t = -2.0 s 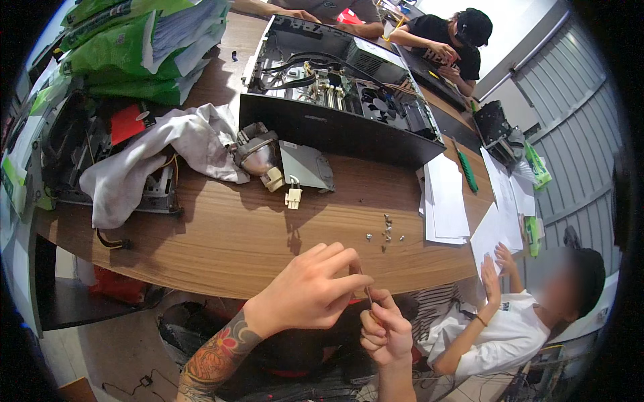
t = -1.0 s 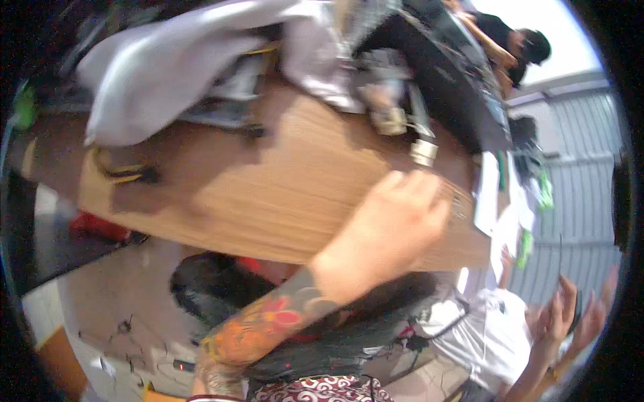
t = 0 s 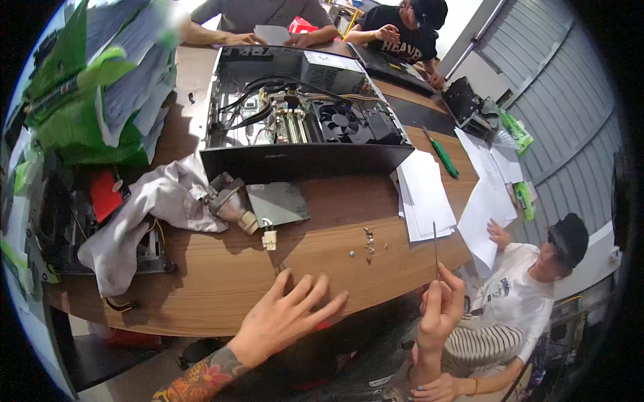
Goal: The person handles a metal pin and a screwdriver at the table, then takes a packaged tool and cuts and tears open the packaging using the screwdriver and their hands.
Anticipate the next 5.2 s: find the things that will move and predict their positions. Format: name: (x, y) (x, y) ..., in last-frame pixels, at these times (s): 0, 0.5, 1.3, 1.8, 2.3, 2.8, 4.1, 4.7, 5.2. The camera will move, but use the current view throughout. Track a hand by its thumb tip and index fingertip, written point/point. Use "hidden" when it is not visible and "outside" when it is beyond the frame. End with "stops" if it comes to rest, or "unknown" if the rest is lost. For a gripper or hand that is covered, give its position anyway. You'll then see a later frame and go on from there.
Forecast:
small yellow-handled screwdriver: (437, 266) (461, 294) (434, 218) (426, 215) (434, 216) (438, 238) (444, 207) (450, 215) (421, 225)
left hand: (313, 319)/(341, 294) (297, 300)/(313, 274) (287, 296)/(316, 268) (282, 296)/(317, 267) (294, 289)/(320, 263) (301, 323)/(309, 303) (302, 289)/(323, 258) (311, 294)/(315, 265) (296, 309)/(302, 281)
right hand: (435, 286)/(436, 269) (459, 300)/(461, 287) (434, 226)/(434, 213) (428, 222)/(426, 210) (433, 222)/(431, 210) (445, 246)/(441, 239) (443, 210)/(443, 197) (448, 217)/(448, 204) (421, 237)/(418, 217)

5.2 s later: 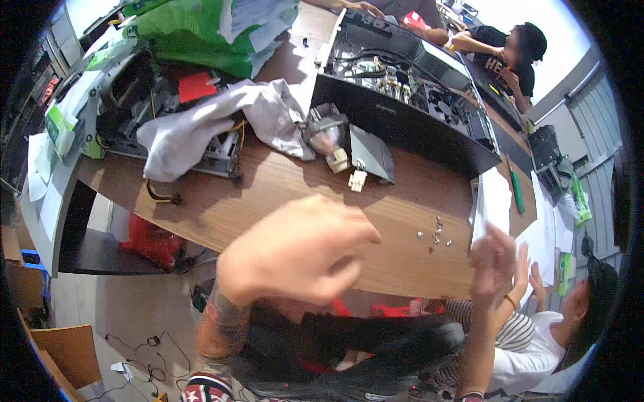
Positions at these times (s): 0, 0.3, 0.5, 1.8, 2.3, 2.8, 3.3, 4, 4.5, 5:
small yellow-handled screwdriver: (487, 233) (340, 203) (347, 210) (351, 217) (350, 220) (352, 224) (353, 225) (352, 236) (339, 237) (324, 233)
left hand: (348, 265)/(365, 239) (260, 206)/(276, 185) (307, 204)/(316, 190) (339, 221)/(337, 202) (337, 224)/(339, 203) (337, 225)/(339, 205) (340, 229)/(343, 209) (340, 240)/(348, 219) (326, 239)/(335, 221) (303, 236)/(323, 220)
right hand: (484, 245)/(487, 225) (361, 218)/(345, 202) (358, 227)/(343, 207) (364, 227)/(339, 212) (362, 230)/(339, 215) (360, 233)/(338, 216) (364, 233)/(341, 220) (366, 241)/(342, 230) (349, 243)/(325, 233) (339, 240)/(312, 231)

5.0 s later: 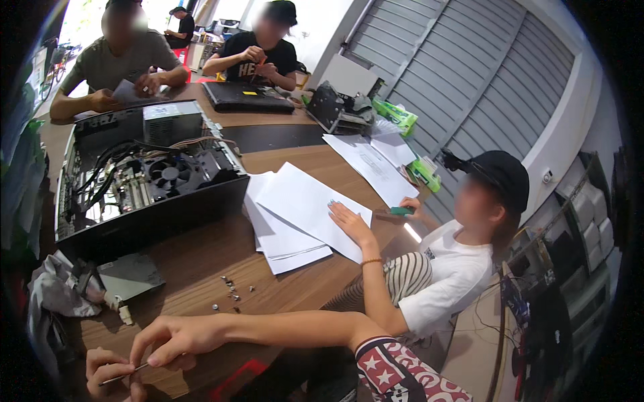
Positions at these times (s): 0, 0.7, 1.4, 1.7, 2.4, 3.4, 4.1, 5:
small yellow-handled screwdriver: (144, 367) (133, 367) (136, 371) (133, 368) (123, 373) (159, 357) (152, 325) (153, 321)
left hand: (138, 377)/(130, 362) (134, 377)/(121, 366) (130, 376)/(118, 367) (131, 374)/(118, 367) (124, 377)/(103, 361) (152, 368)/(138, 355) (149, 354)/(139, 342) (152, 353)/(140, 341)
right hand: (154, 366)/(139, 368) (148, 366)/(132, 368) (150, 370)/(135, 371) (147, 368)/(127, 366) (142, 371)/(117, 368) (169, 360)/(148, 359) (158, 352)/(151, 338) (158, 343)/(153, 335)

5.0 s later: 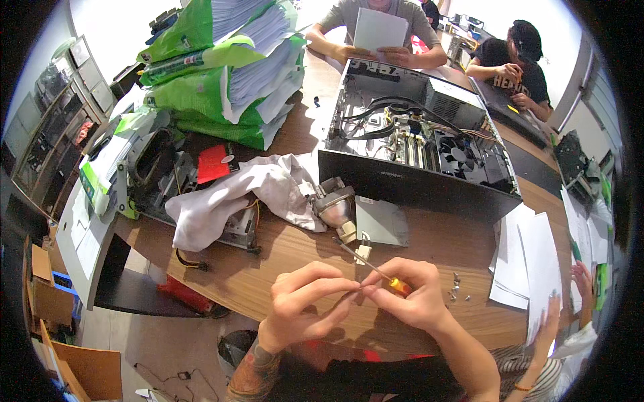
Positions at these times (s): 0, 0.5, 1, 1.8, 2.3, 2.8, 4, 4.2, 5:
small yellow-handled screwdriver: (378, 271) (365, 291) (357, 293) (367, 285) (362, 280) (366, 293) (366, 315) (367, 320) (365, 334)
left hand: (349, 295)/(355, 281) (346, 300)/(345, 287) (347, 302)/(345, 297) (349, 298)/(353, 295) (346, 292)/(348, 287) (350, 300)/(353, 291) (352, 313)/(350, 311) (355, 321)/(355, 315) (357, 334)/(355, 328)
right hand: (365, 292)/(365, 282) (361, 303)/(363, 285) (364, 299)/(361, 283) (365, 292)/(364, 283) (361, 288)/(355, 277) (355, 298)/(370, 295) (360, 318)/(384, 315) (364, 321)/(386, 321) (361, 333)/(376, 341)

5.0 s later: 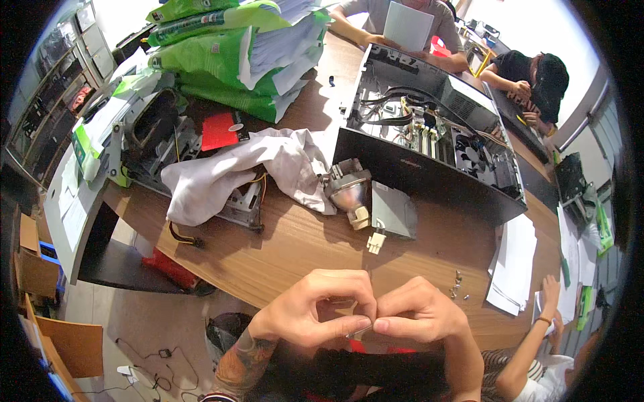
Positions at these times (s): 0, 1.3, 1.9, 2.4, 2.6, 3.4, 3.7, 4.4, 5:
small yellow-handled screwdriver: (374, 327) hidden hidden (344, 286) (359, 293) (382, 288) (385, 289) (384, 284) (376, 287)
left hand: (367, 327)/(365, 320) (341, 299)/(334, 289) (330, 303)/(328, 294) (348, 296)/(344, 290) (342, 292)/(337, 290) (372, 290)/(364, 291) (372, 291)/(368, 293) (371, 282)/(366, 284) (364, 285)/(360, 282)
right hand: (372, 326)/(383, 334) (333, 321)/(343, 318) (333, 328)/(366, 329) (351, 302)/(355, 290) (352, 300)/(363, 290) (370, 294)/(384, 287) (373, 295)/(386, 287) (373, 284)/(387, 280) (371, 285)/(390, 291)

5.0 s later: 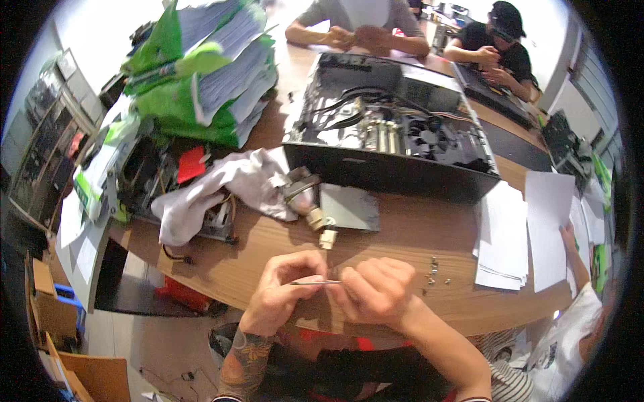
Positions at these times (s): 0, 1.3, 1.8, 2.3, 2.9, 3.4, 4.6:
small yellow-handled screwdriver: (337, 282) (342, 247) (316, 255) (340, 274) (338, 270) (339, 267) (351, 263)
left hand: (322, 281)/(322, 279) (291, 251)/(292, 252) (263, 258)/(266, 247) (313, 265)/(317, 261) (329, 273)/(331, 267) (334, 271)/(336, 263) (335, 269)/(339, 267)
right hand: (333, 281)/(354, 285) (344, 254)/(356, 247) (324, 264)/(337, 257) (339, 278)/(348, 273) (340, 273)/(331, 260) (345, 271)/(336, 261) (349, 270)/(343, 262)

